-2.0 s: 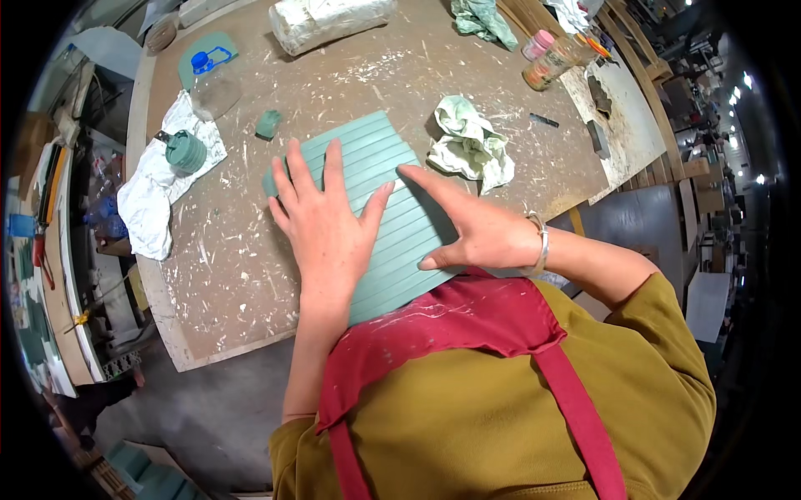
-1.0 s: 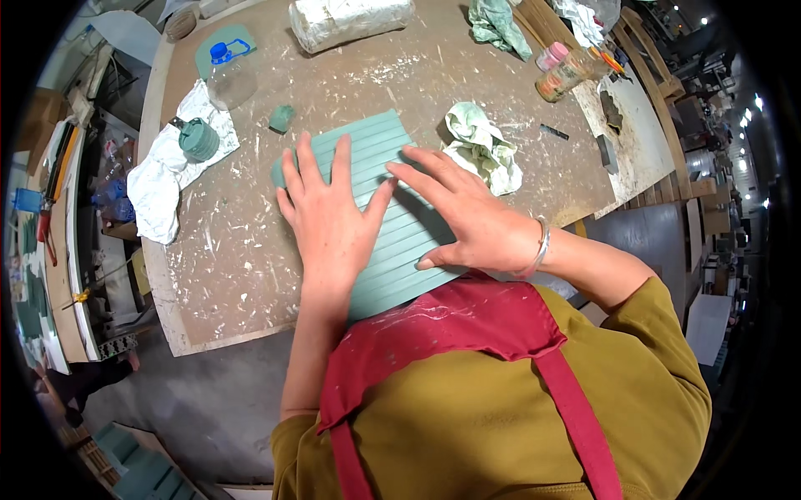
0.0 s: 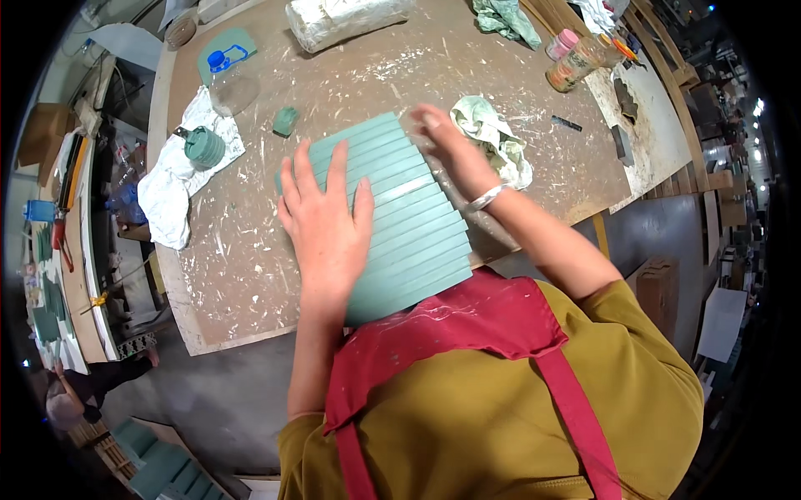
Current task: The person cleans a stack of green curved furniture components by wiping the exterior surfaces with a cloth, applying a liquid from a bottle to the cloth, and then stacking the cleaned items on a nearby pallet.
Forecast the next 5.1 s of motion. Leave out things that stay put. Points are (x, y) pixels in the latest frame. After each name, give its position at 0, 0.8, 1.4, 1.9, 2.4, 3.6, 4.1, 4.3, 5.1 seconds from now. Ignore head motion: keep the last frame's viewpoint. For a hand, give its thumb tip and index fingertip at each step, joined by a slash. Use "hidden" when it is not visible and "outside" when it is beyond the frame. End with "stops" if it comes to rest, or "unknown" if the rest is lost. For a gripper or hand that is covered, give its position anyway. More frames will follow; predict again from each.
stack of green curved panels: (382, 219) (378, 216) (376, 224) (320, 238) (396, 232) (394, 212) (397, 211) (399, 213) (388, 206)
left hand: (358, 184)/(337, 149) (277, 193)/(292, 172) (282, 209)/(310, 185) (275, 192)/(256, 175) (341, 177)/(313, 149) (426, 307)/(361, 251) (425, 294)/(440, 282) (439, 312)/(451, 287) (456, 266)/(468, 229)
right hand: (431, 123)/(411, 117) (419, 127)/(390, 124) (414, 143)/(394, 137) (327, 178)/(303, 174) (403, 147)/(380, 130) (414, 130)/(397, 121) (411, 135)/(392, 126) (408, 138)/(391, 127) (409, 130)/(391, 128)

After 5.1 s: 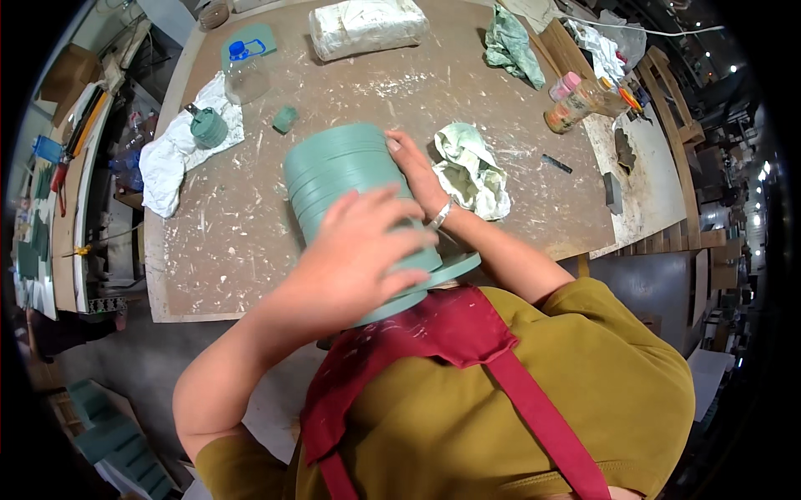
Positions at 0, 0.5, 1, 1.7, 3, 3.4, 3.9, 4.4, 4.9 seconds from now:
stack of green curved panels: (360, 212) (367, 213) (379, 191) (385, 191) (377, 183) (376, 184) (380, 193) (387, 197) (386, 196)
white cloth with green stains: (471, 170) (471, 170) (471, 170) (471, 170) (471, 170) (471, 170) (464, 164) (505, 175) (503, 128)
left hand: (405, 270)/(423, 237) (301, 227)/(318, 203) (313, 123)/(315, 112) (327, 117)/(337, 114) (323, 106)/(336, 112) (328, 107)/(327, 106) (378, 121)/(351, 97) (390, 118)/(380, 95) (380, 117)/(373, 102)
right hand: (391, 142)/(377, 139) (395, 138)/(377, 139) (420, 130)/(406, 123) (440, 281)/(453, 257) (414, 271)/(437, 234) (419, 258)/(419, 201) (472, 153)/(491, 119) (527, 147)/(521, 149) (525, 105)/(519, 101)

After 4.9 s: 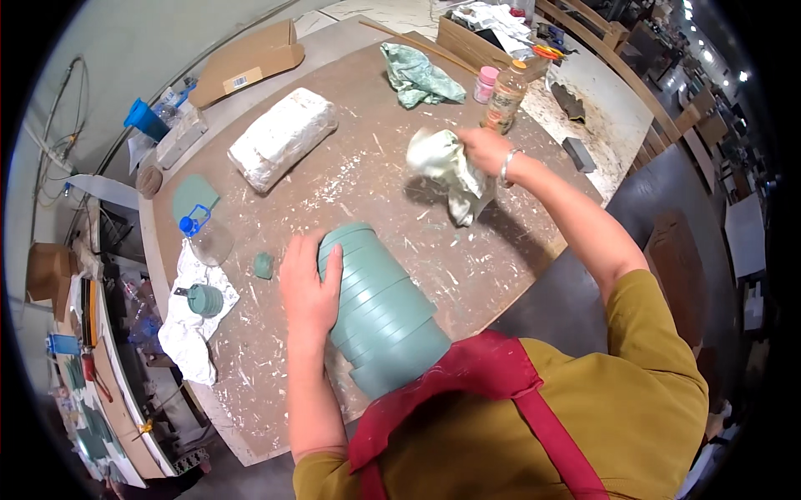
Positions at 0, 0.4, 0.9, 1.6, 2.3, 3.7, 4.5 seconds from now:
stack of green curved panels: (378, 312) (378, 307) (376, 307) (366, 306) (357, 298) (376, 308) (370, 302)
white cloth with green stains: (448, 172) (431, 176) stops
bottle with orange cap: (504, 99) (504, 99) (472, 85) (448, 103) (443, 88) (487, 152) (508, 112)
small pink jar: (486, 84) (486, 84) (477, 77) (468, 70) (460, 67) stops
left hand: (337, 250)/(324, 237) (329, 256)/(321, 244) (320, 261)/(314, 251) (300, 279)/(291, 264) (290, 265)/(280, 258) (322, 252)/(315, 240) (331, 267)/(303, 239)
right hand: (456, 141)/(449, 138) (450, 183)/(445, 153) (480, 107)/(497, 99) (458, 73)/(476, 69) (446, 98)/(458, 79) (509, 149)/(499, 136) (498, 127)/(508, 113)

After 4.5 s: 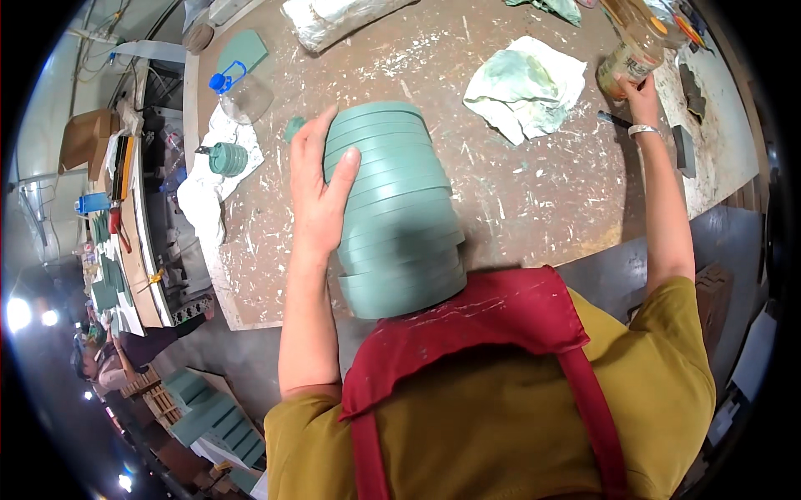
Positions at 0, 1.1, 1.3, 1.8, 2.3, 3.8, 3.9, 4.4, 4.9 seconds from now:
stack of green curved panels: (392, 210) (401, 228) (388, 194) (405, 239) (398, 248) (402, 232) (399, 235) (401, 232) (394, 217)
white cloth with green stains: (526, 87) (475, 190) (394, 260) (484, 216) (429, 234) (475, 248) (477, 246) (501, 206) (432, 231)
bottle with orange cap: (631, 61) (630, 80) stops
left hand: (356, 155)/(333, 114) (379, 163)/(354, 117) (384, 172)/(362, 126) (383, 177)/(363, 130) (381, 179)/(363, 134) (388, 187)/(363, 134) (382, 182)/(361, 133) (376, 170)/(357, 128) (369, 149)/(348, 113)
right hand: (615, 71)/(630, 63) (494, 241)/(499, 190) (408, 337)/(389, 327) (473, 279)/(454, 268) (452, 307)/(445, 298) (462, 293)/(458, 284) (462, 288)/(456, 282) (504, 246)/(495, 220) (444, 286)/(436, 282)

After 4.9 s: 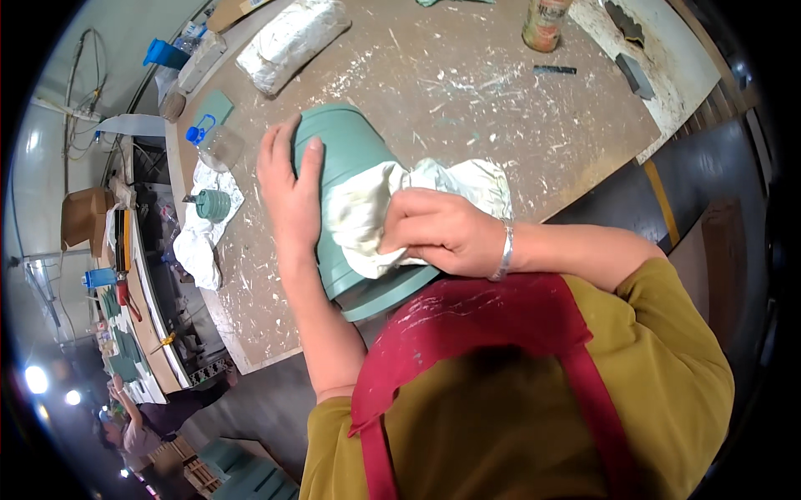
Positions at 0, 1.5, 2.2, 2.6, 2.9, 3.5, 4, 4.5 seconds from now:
stack of green curved panels: (357, 206) (349, 206) (346, 186) (362, 210) (359, 214) (343, 210) (351, 209) (358, 204)
white cloth with green stains: (394, 210) (408, 190) (397, 207) (459, 135) (272, 106) (339, 270) (355, 254) (305, 196)
left hand: (317, 146)/(297, 124) (313, 148)/(296, 126) (310, 154)/(296, 130) (298, 155)/(286, 132) (280, 136)/(250, 120) (340, 281)/(321, 258) (364, 277)/(359, 257) (306, 209)/(293, 202)
right hand: (414, 254)/(403, 249) (424, 235)/(408, 229) (427, 238)/(405, 223) (453, 102)/(448, 85) (281, 106)/(282, 87) (301, 148)/(297, 123) (312, 147)/(308, 116) (316, 131)/(316, 103)

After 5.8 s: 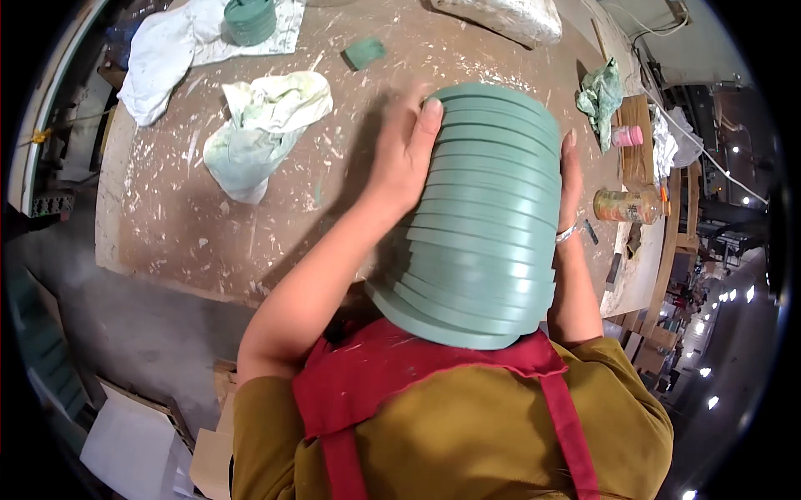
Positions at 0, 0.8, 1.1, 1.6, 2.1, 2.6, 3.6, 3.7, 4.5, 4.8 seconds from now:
stack of green curved panels: (482, 215) (461, 256) (517, 266) (504, 258) (500, 258) (505, 244) (498, 247) (501, 252) (503, 258) (509, 258)
white cloth with green stains: (265, 130) (265, 130) (265, 130) (265, 130) (265, 130) (265, 130) (265, 130) (265, 130) (498, 172) (463, 156)
left hand: (421, 109)/(411, 85) (486, 166)/(454, 126) (538, 196)/(525, 158) (532, 169)/(503, 134) (459, 202)/(418, 147) (501, 336)/(522, 304) (422, 170)/(422, 136) (436, 165)/(443, 137) (498, 170)/(484, 153) (466, 166)/(450, 148)
right hand: (565, 140)/(530, 149) (498, 180)/(466, 166) (564, 227)/(552, 195) (545, 191)/(529, 163) (547, 188)/(529, 164) (553, 181)/(532, 157) (549, 171)/(532, 173) (550, 172)/(534, 175) (547, 181)/(533, 173) (545, 184)/(534, 181)

